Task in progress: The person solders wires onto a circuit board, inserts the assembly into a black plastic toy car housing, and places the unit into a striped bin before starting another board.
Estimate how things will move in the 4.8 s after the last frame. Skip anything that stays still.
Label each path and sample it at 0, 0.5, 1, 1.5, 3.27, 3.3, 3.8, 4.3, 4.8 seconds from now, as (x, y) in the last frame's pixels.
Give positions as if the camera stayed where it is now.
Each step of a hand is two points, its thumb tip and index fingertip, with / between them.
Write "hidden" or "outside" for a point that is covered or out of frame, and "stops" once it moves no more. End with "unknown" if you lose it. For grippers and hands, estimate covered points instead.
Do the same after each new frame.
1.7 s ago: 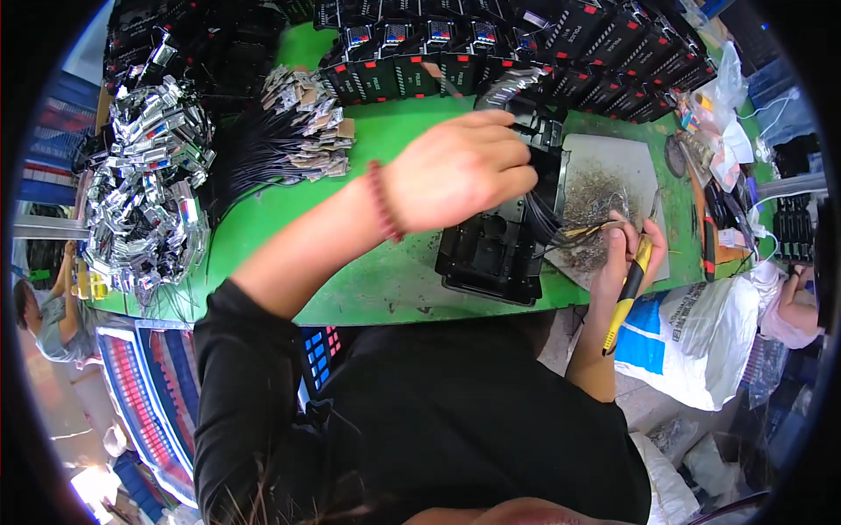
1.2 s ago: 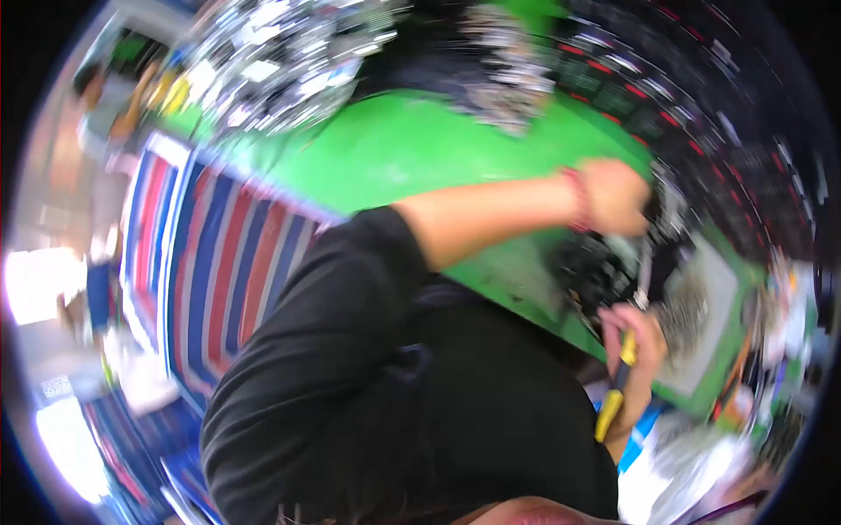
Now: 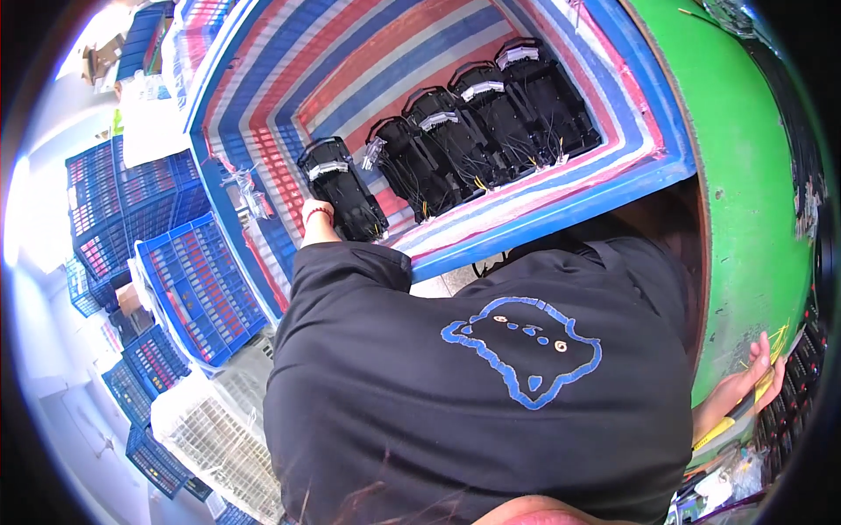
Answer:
yellow and black soldering iron: (738, 409) (735, 409) (729, 396) (718, 391) (728, 355) (726, 349) (692, 455) (660, 472) (660, 473)
black plastic toy car housing: (342, 190) (372, 179) (384, 163) hidden hidden hidden hidden hidden hidden
small circuit board with black wire: hidden hidden hidden hidden (732, 318) (731, 313) (738, 323) (744, 333) (744, 333)
left hand: (324, 211)/(318, 209) (380, 205)/(375, 194) (336, 110)/(323, 118) (808, 219)/(812, 220) (755, 234)/(763, 242) (753, 230)/(762, 238) (748, 334)/(755, 335) (749, 323)/(754, 330) (736, 315)/(741, 325)
right hand: (768, 359)/(777, 357) (766, 350)/(777, 345) (749, 354)/(762, 356) (732, 358)/(743, 358) (735, 326)/(756, 326) (733, 321)/(755, 319) (709, 445)/(717, 428) (678, 453)/(679, 453) (676, 456)/(677, 456)

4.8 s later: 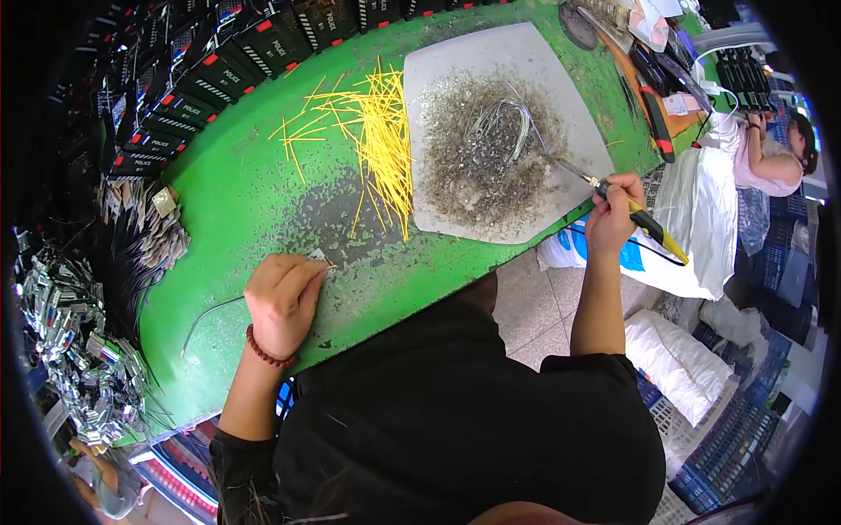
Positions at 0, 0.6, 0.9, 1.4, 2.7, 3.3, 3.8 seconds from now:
yellow and black soldering iron: (636, 214) (572, 227) (447, 273) (439, 275) (539, 248) (544, 246) (452, 277)
short yellow wire: (328, 266) (308, 296) (309, 288) (315, 281) hidden (303, 291) (303, 291)
short yellow wire: hidden hidden hidden hidden hidden (305, 241) (317, 283)
left hand: (316, 271)/(318, 264) (311, 293)/(305, 295) (311, 287)/(305, 290) (314, 283)/(308, 285) (364, 216)/(355, 213) (302, 250)/(295, 242) (316, 284)/(313, 290)
right hand: (609, 183)/(609, 181) (523, 223)/(527, 200) (398, 284)/(406, 260) (392, 275)/(401, 260) (503, 230)/(515, 215) (506, 226)/(513, 212) (411, 277)/(421, 259)

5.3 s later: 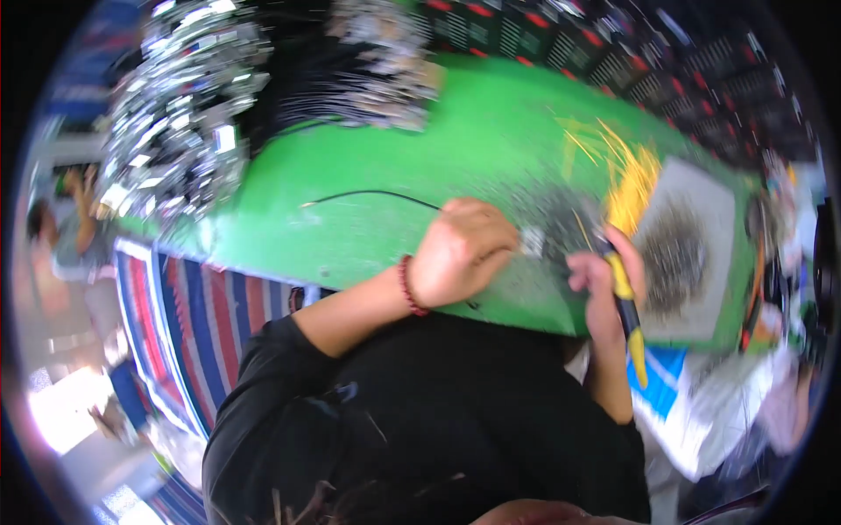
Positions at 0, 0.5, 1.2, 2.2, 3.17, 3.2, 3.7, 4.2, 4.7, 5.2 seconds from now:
yellow and black soldering iron: (622, 293) (654, 300) (629, 322) (706, 245) (639, 238) (627, 235) (642, 243) (598, 250) (597, 278) (591, 281)
chrome toy light bar with wires: hidden hidden (232, 106) (619, 164) (602, 82) (608, 80) (416, 1) (349, 159) stops
left hand: (505, 251)/(509, 248) (239, 123)/(234, 117) (231, 125)/(215, 94) (660, 147)/(639, 128) (589, 86)/(609, 89) (595, 89)/(618, 94) (413, 24)/(419, 27) (342, 148)/(332, 119) (536, 235)/(537, 229) (526, 235)/(530, 230)
right hand: (596, 258)/(603, 225) (637, 260)/(642, 242) (607, 284)/(613, 268) (641, 181)/(701, 134) (605, 172)/(624, 131) (589, 186)/(604, 150) (635, 208)/(633, 187) (570, 213)/(574, 192) (567, 240)/(581, 220) (559, 246)/(583, 222)

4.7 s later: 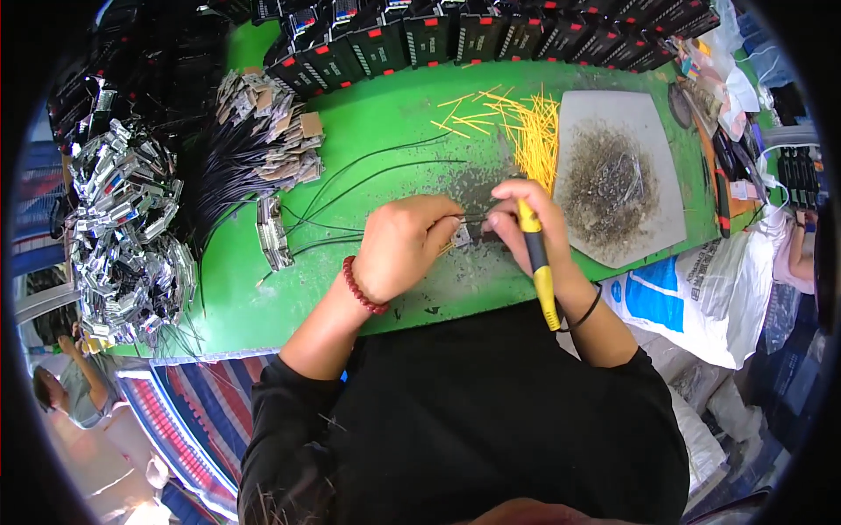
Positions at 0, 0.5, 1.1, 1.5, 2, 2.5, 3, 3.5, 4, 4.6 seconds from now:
yellow and black soldering iron: (534, 239) (527, 245) (530, 256) (538, 253) (681, 278) (679, 272) (585, 266) (571, 265) stops
left hand: (456, 226)/(455, 220) (449, 229)/(450, 224) (459, 235)/(454, 232) (465, 245)/(461, 240) (449, 238)/(451, 234) (446, 237)/(445, 234) (457, 234)/(450, 234) stops
right hand: (490, 217)/(494, 193) (484, 225)/(493, 195) (483, 233)/(494, 204) (497, 223)/(502, 197) (668, 249)/(669, 243) (668, 248)/(669, 244) (556, 254)/(560, 241) (535, 253)/(544, 243) (526, 257)/(535, 244) (528, 256)/(537, 244)

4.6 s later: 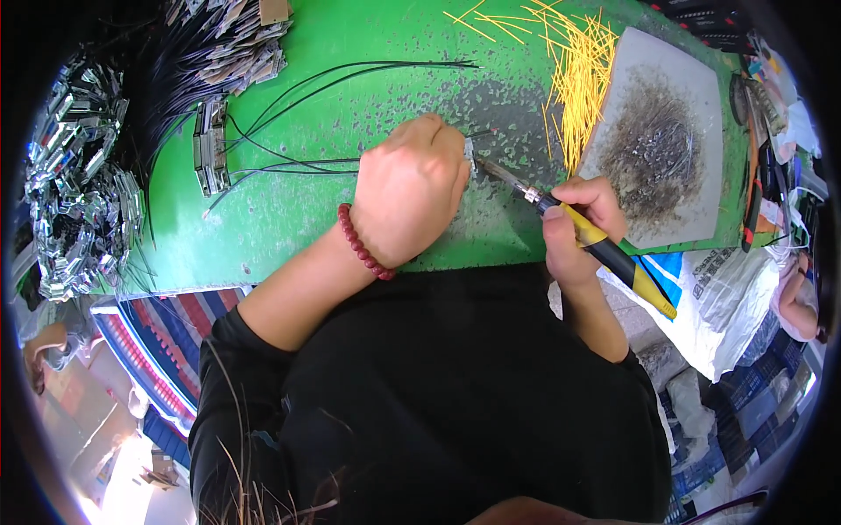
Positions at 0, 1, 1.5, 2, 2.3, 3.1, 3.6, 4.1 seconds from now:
yellow and black soldering iron: (589, 236) (608, 243) (568, 198) (571, 214) (559, 205) (658, 264) (557, 214) (542, 229)
left hand: (459, 159)/(447, 161) (455, 160)/(444, 157) (460, 184)/(457, 173) (467, 166)/(461, 161) (468, 173)/(463, 166) (445, 159)/(445, 158) (471, 182)/(471, 177) (457, 186)/(454, 186)
right hand: (545, 210)/(558, 198) (579, 214)/(600, 178) (506, 144)/(536, 104) (512, 163)/(538, 130) (510, 156)/(528, 121) (639, 231)/(643, 199) (496, 181)/(515, 141) (487, 187)/(510, 152)

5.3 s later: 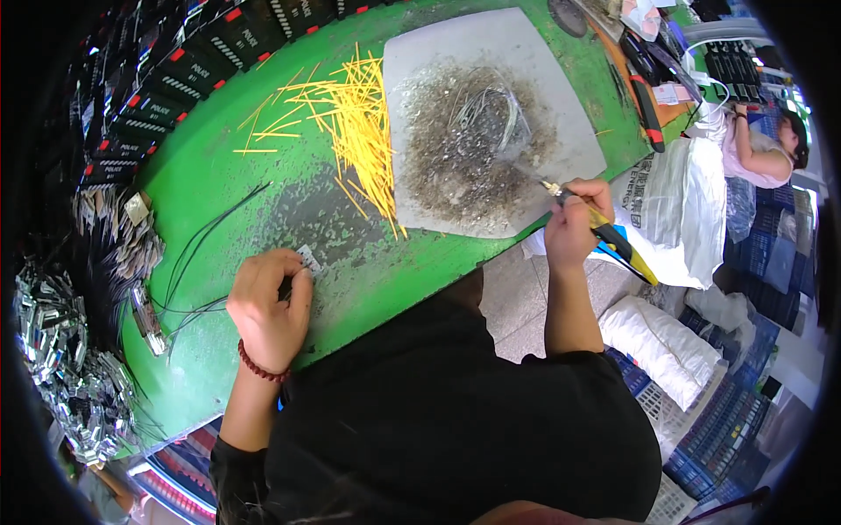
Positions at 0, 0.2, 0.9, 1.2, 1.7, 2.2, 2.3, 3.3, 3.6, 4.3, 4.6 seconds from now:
yellow and black soldering iron: (598, 224) (597, 228) (442, 271) (439, 270) (444, 268) (438, 268) (438, 268) (460, 274) (454, 271) (351, 223) (364, 220)
right hand: (569, 194)/(571, 188) (566, 202)/(568, 194) (386, 270)/(397, 248) (385, 268)/(396, 248) (389, 264)/(403, 244) (383, 264)/(392, 246) (382, 264)/(391, 246) (405, 268)/(421, 241) (401, 267)/(415, 232) (295, 216)/(285, 180) (301, 217)/(295, 173)

